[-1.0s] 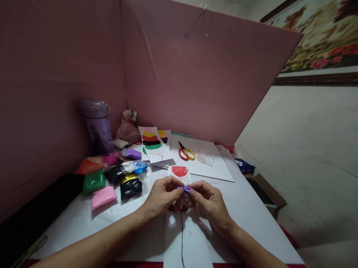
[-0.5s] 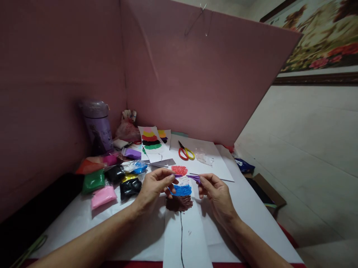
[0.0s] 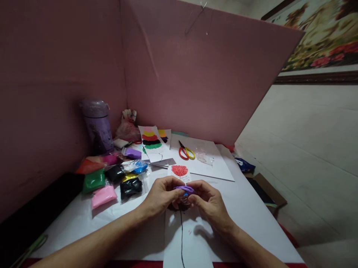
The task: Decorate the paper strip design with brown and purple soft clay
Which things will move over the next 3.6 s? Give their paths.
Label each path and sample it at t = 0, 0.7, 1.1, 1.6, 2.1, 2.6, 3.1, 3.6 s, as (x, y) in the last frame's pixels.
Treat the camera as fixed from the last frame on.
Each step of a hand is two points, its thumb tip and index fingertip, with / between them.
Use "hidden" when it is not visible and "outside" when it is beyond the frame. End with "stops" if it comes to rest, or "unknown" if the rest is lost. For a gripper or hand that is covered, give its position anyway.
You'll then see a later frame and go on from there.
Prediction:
piece of purple soft clay: (185, 189) (186, 176) (187, 185) (185, 190) (186, 192) (187, 178) (187, 189) (187, 189)
left hand: (190, 190)/(186, 188) (174, 172)/(170, 173) (186, 186)/(183, 176) (192, 193)/(187, 189) (187, 189)/(181, 190) (180, 176)/(177, 176) (190, 190)/(185, 191) (188, 184)/(185, 194)
right hand: (187, 196)/(187, 189) (201, 177)/(203, 180) (193, 186)/(191, 182) (189, 192)/(188, 189) (189, 190)/(191, 193) (195, 181)/(195, 177) (187, 194)/(186, 188) (188, 191)/(188, 192)

